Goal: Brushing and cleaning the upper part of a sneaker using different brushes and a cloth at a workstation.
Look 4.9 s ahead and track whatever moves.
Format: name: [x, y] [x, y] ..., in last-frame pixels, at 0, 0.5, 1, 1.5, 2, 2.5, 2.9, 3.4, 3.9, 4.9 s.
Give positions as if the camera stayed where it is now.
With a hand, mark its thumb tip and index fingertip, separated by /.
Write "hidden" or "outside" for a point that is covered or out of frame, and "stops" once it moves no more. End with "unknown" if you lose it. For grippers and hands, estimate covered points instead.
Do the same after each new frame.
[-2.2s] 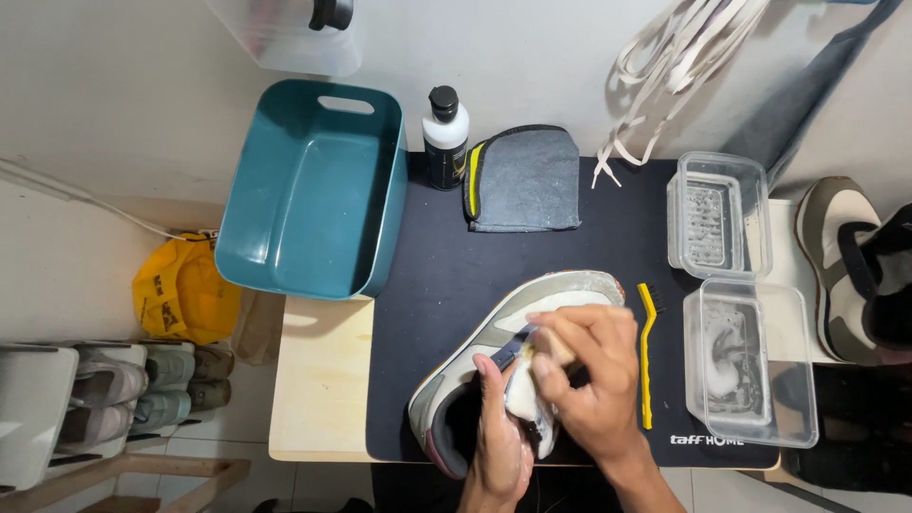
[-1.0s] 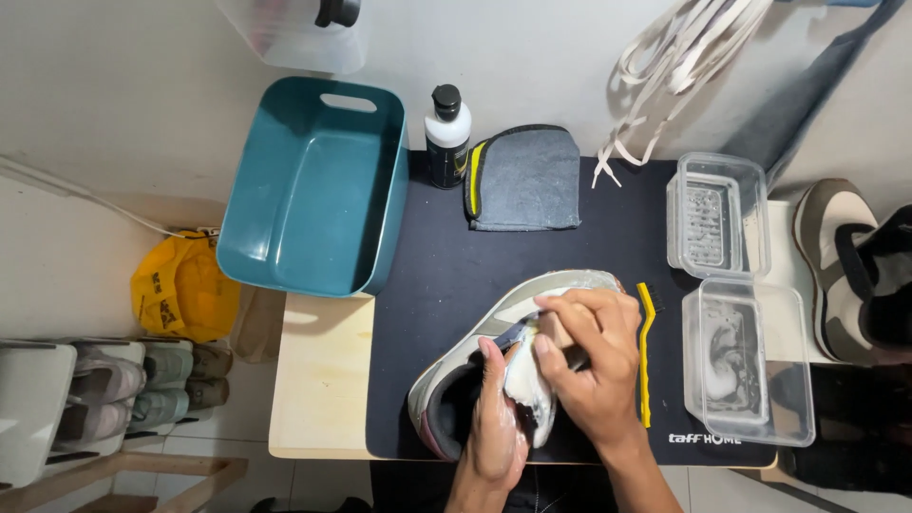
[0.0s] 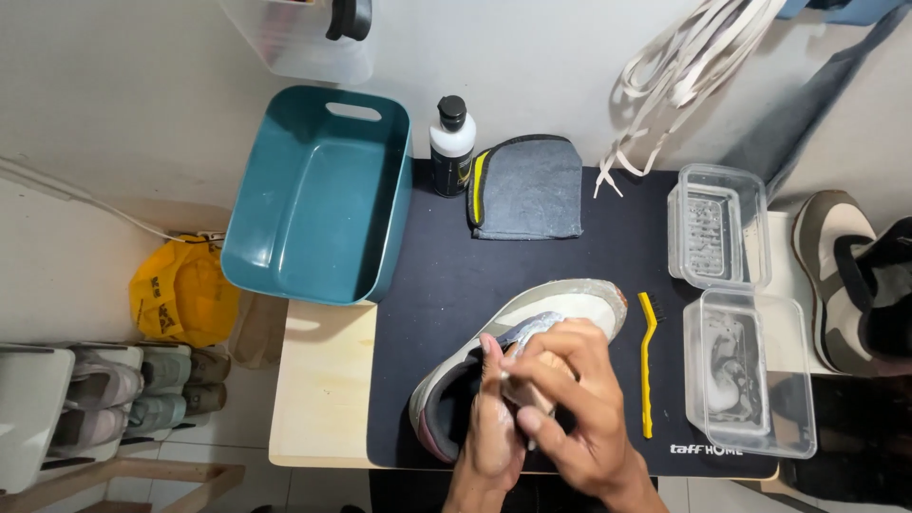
white and grey sneaker: [513, 356] [516, 357] [513, 355] [518, 356] [521, 339] [516, 332] [515, 332] [520, 339] [523, 349] [525, 355]
wooden scrub brush: [532, 388] [524, 420] [559, 346] [578, 344] [551, 393] [533, 408] [539, 408] [537, 406] [581, 345] [540, 421]
left hand: [485, 338]/[563, 356] [469, 330]/[575, 337] [458, 321]/[566, 304] [480, 310]/[558, 300] [463, 308]/[544, 297] [456, 306]/[567, 337] [451, 310]/[552, 307] [456, 317]/[545, 308] [464, 323]/[549, 300] [501, 342]/[563, 351]
right hand: [531, 412]/[504, 366] [530, 448]/[516, 402] [551, 356]/[549, 323] [571, 355]/[570, 324] [544, 416]/[538, 376] [521, 462]/[522, 427] [534, 457]/[527, 427] [539, 427]/[524, 404] [576, 351]/[570, 322] [536, 419]/[525, 403]

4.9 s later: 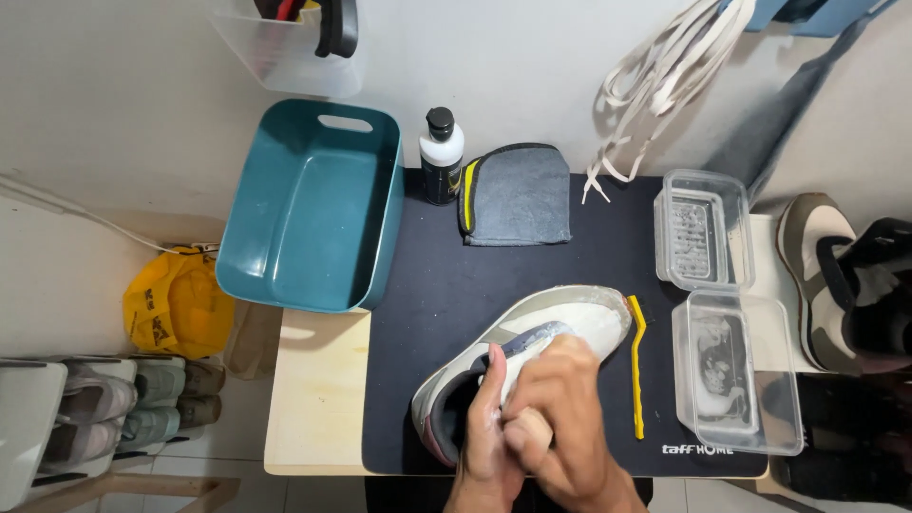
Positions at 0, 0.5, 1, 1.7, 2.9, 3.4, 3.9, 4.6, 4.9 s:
white and grey sneaker: [516, 359] [513, 365] [511, 367] [508, 379] [503, 369] [498, 367] [502, 371] [510, 368] [502, 364]
wooden scrub brush: [530, 423] [531, 432] [543, 389] [546, 413] [517, 427] [488, 448] [497, 457] [569, 344] [546, 384]
left hand: [492, 347]/[553, 355] [473, 362]/[561, 345] [445, 378]/[539, 350] [484, 418]/[509, 386] [467, 392]/[514, 376] [467, 395]/[473, 396] [474, 391]/[508, 398] [459, 382]/[509, 344] [432, 371]/[509, 325]
right hand: [526, 421]/[515, 406] [529, 421]/[517, 409] [528, 390]/[525, 384] [533, 398]/[527, 397] [503, 423]/[502, 421] [478, 434]/[478, 426] [491, 443]/[484, 434] [548, 346]/[544, 343] [529, 388]/[525, 379]

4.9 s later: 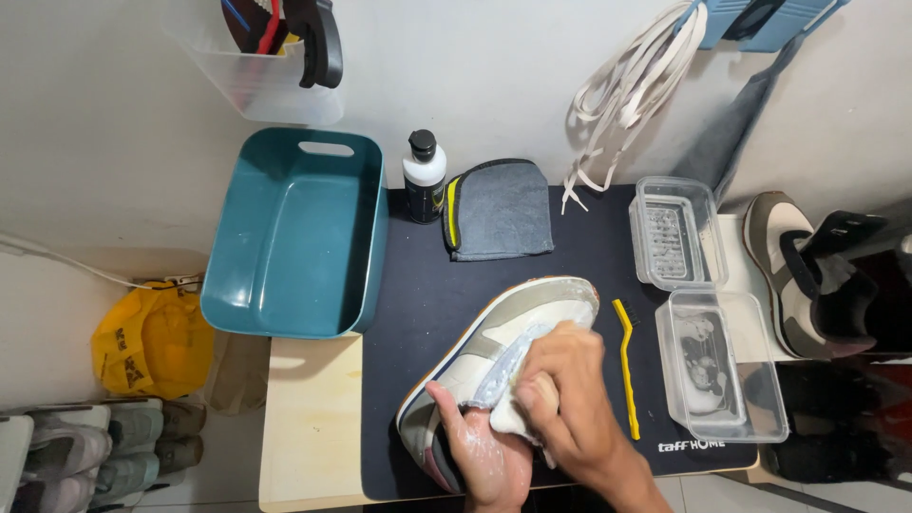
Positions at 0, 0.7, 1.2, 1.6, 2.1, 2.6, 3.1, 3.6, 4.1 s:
white and grey sneaker: [496, 373] [494, 347] [491, 346] [491, 347] [487, 325] [482, 312] [478, 317] [482, 332] [508, 371]
wooden scrub brush: [542, 389] [571, 324] [563, 323] [570, 314] [516, 372] [515, 331] [535, 316] [515, 364] [581, 322]
left hand: [427, 388]/[499, 334] [506, 339]/[510, 309] [531, 400]/[507, 382] [511, 424]/[494, 359] [485, 419]/[474, 335] [479, 414]/[437, 317] [476, 422]/[437, 323] [474, 447]/[439, 346] [512, 405]/[515, 358]
right hand: [526, 395]/[521, 386] [564, 316]/[558, 313] [555, 313]/[551, 310] [563, 304]/[555, 304] [512, 396]/[507, 381] [503, 360]/[501, 350] [516, 326]/[514, 317] [500, 358]/[506, 346] [570, 312]/[562, 315]

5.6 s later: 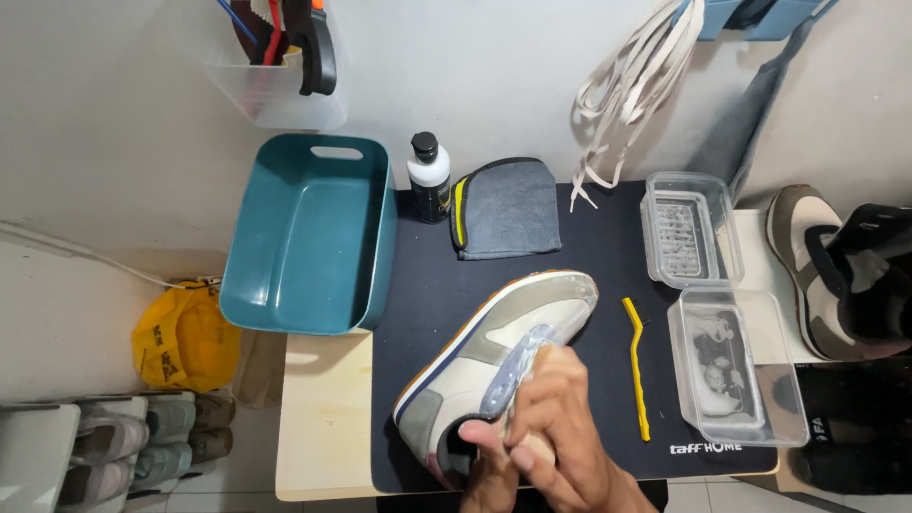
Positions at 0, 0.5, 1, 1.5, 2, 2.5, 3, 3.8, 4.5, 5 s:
white and grey sneaker: [493, 368] [491, 370] [493, 360] [520, 359] [539, 354] [536, 339] [530, 339] [523, 330] [523, 337] [525, 341]
wooden scrub brush: [527, 433] [526, 417] [581, 341] [688, 388] [703, 397] [558, 419] [561, 355] [569, 337] [565, 345] [586, 332]
left hand: [459, 411]/[518, 362] [441, 430]/[519, 352] [482, 392]/[490, 366] [453, 351]/[502, 330] [487, 349]/[523, 336] [532, 361]/[546, 369] [527, 356]/[547, 334] [560, 407]/[531, 324] [548, 403]/[541, 339] [538, 409]/[536, 345]
right hand: [526, 432]/[516, 426] [517, 412]/[507, 406] [577, 336]/[570, 333] [732, 401]/[715, 381] [743, 417]/[720, 397] [548, 422]/[545, 403] [551, 364]/[546, 350] [582, 359]/[572, 344] [551, 345]/[552, 333] [575, 321]/[577, 312]

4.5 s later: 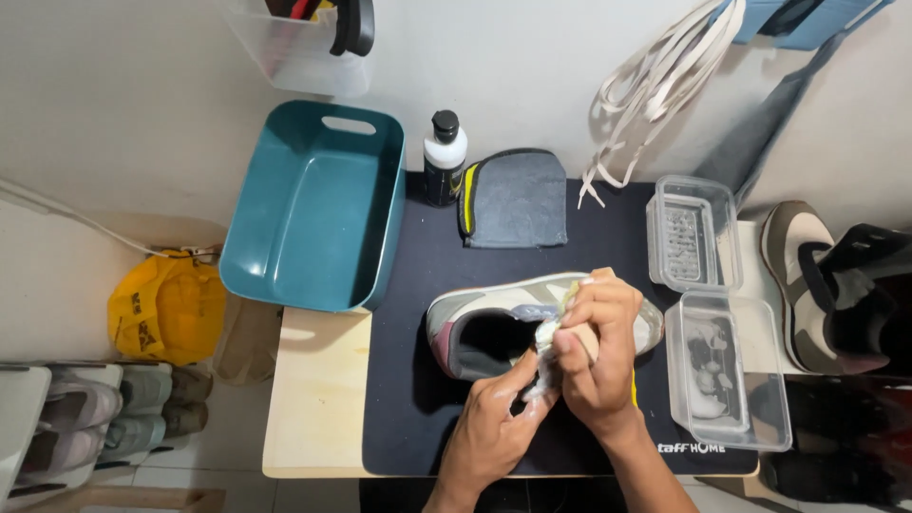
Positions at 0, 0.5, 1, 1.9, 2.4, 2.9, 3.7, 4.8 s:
white and grey sneaker: [533, 322] [535, 326] [537, 342] [531, 361] [525, 357] [527, 368] [526, 373] [533, 343]
wooden scrub brush: [579, 332] [600, 321] [666, 337] [538, 447] [511, 438] [555, 446] [594, 354] [616, 353]
left hand: [553, 389]/[551, 326] [544, 395]/[546, 331] [511, 341]/[498, 365] [534, 305]/[498, 284] [528, 302]/[491, 279] [532, 305]/[496, 285] [448, 365]/[437, 318] [512, 439]/[465, 355]
right hand: [566, 331]/[565, 320] [591, 309]/[591, 301] [694, 331]/[679, 326] [519, 471]/[523, 433] [481, 500]/[476, 492] [521, 463]/[527, 455] [573, 357]/[576, 346] [603, 343]/[607, 337]

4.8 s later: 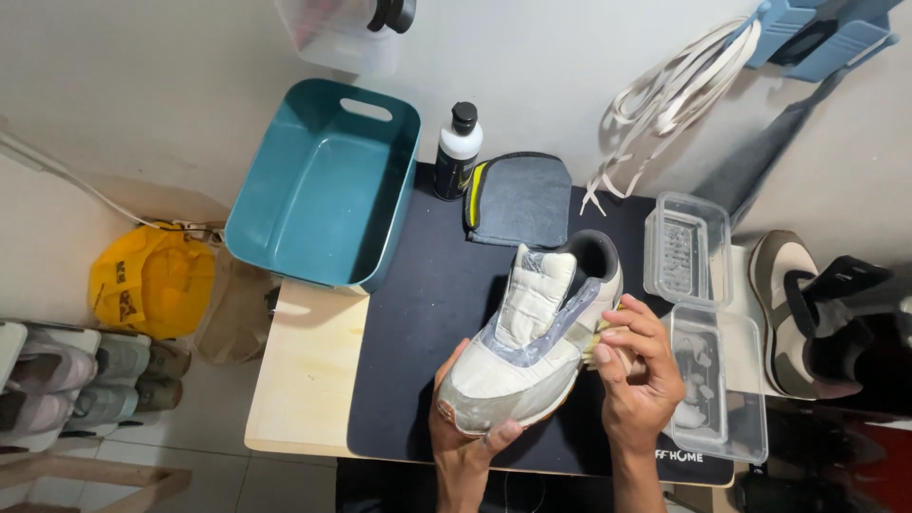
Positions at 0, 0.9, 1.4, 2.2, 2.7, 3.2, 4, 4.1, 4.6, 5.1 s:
white and grey sneaker: [534, 333] [523, 327] [495, 324] [512, 317] [504, 323] [502, 320] [508, 320] [503, 318] [498, 311] [492, 321]
wooden scrub brush: [614, 349] [624, 292] [621, 300] [645, 333] [601, 318] [569, 324] [615, 304] [566, 313] [514, 337] [507, 353]
left hand: [508, 423]/[464, 341] [485, 407]/[476, 353] [416, 404]/[408, 341] [477, 363]/[473, 299] [523, 381]/[492, 328] [526, 378]/[496, 335] [523, 376]/[482, 319] [524, 375]/[487, 325] stops
right hand: [602, 339]/[606, 333] [595, 281]/[604, 281] [598, 319]/[624, 322] [633, 343]/[658, 352] [583, 312]/[601, 314] [542, 344]/[562, 330] [580, 305]/[606, 297] [532, 328]/[554, 315] [495, 348]/[511, 329] [488, 365]/[500, 344]

